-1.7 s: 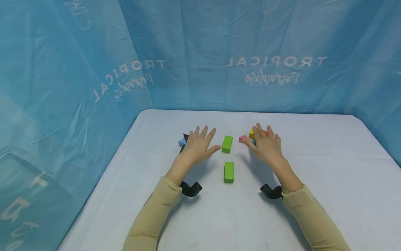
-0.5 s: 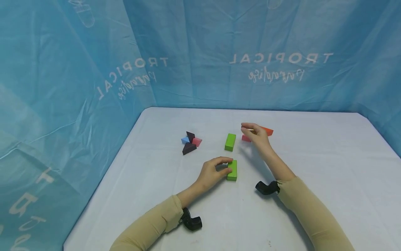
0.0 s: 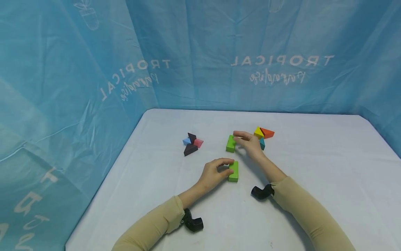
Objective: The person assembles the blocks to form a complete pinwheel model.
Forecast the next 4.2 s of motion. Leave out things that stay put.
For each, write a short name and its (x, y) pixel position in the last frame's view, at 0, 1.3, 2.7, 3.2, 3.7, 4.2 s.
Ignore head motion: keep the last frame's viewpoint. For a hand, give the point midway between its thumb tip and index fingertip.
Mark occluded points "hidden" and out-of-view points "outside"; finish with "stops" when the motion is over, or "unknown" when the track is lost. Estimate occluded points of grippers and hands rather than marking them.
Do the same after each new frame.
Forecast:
green rectangular block: (231, 144) (233, 150) (233, 154) stops
right hand: (230, 135) (229, 146) (229, 152) (246, 138) (259, 139) (257, 143)

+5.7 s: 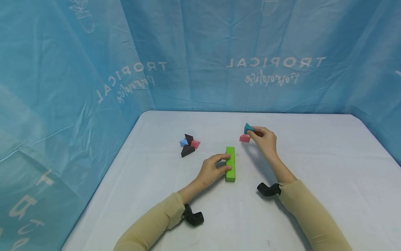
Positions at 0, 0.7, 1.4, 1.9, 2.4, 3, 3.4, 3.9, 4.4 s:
teal triangular block: (248, 129) (229, 134) (218, 146) stops
right hand: (244, 130) (226, 135) (228, 134) (224, 131) (213, 141) (216, 138) (213, 142) stops

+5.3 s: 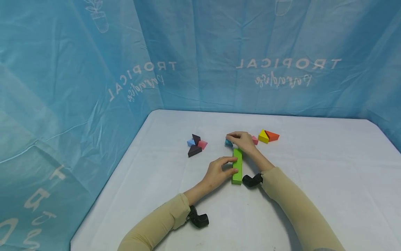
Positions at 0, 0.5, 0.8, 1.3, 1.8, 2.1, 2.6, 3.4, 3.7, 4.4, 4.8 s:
teal triangular block: (229, 142) (229, 142) (229, 142) (229, 142) (229, 142) (230, 140) (237, 141) (237, 143) (237, 145) stops
right hand: (222, 137) (223, 135) (224, 139) (225, 139) (225, 140) (226, 139) (232, 139) (233, 139) (233, 142) (231, 145) (247, 126)

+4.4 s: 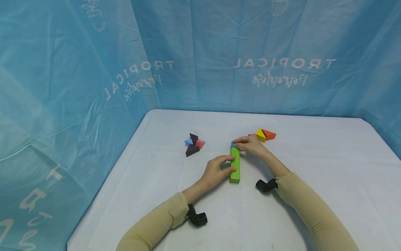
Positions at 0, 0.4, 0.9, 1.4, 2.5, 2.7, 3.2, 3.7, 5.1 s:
orange triangular block: (269, 135) (269, 135) (269, 135) (269, 134) (270, 134) (269, 133) (272, 125) (262, 129) (241, 143)
right hand: (229, 144) (244, 125) (266, 127) (262, 133) (261, 133) (262, 132) (265, 125) (255, 127) (234, 143)

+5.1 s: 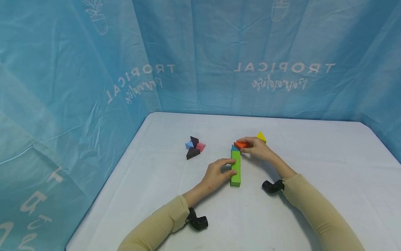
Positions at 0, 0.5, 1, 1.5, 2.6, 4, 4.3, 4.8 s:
right hand: (234, 145) (236, 142) (234, 145) (238, 139) (254, 134) (246, 138) (248, 139) (248, 140)

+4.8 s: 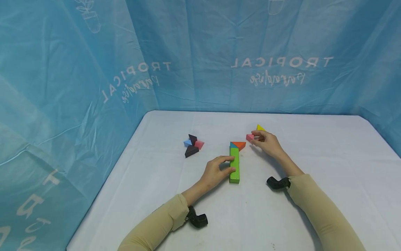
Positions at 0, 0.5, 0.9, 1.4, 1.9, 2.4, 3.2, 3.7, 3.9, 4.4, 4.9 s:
pink triangular block: (250, 137) (252, 137) (252, 138) (251, 140) (251, 137) (237, 136) (235, 139) stops
right hand: (247, 137) (247, 136) (246, 135) (246, 137) (247, 134) (234, 133) (232, 133) (231, 135) (231, 135) (232, 134) (256, 121)

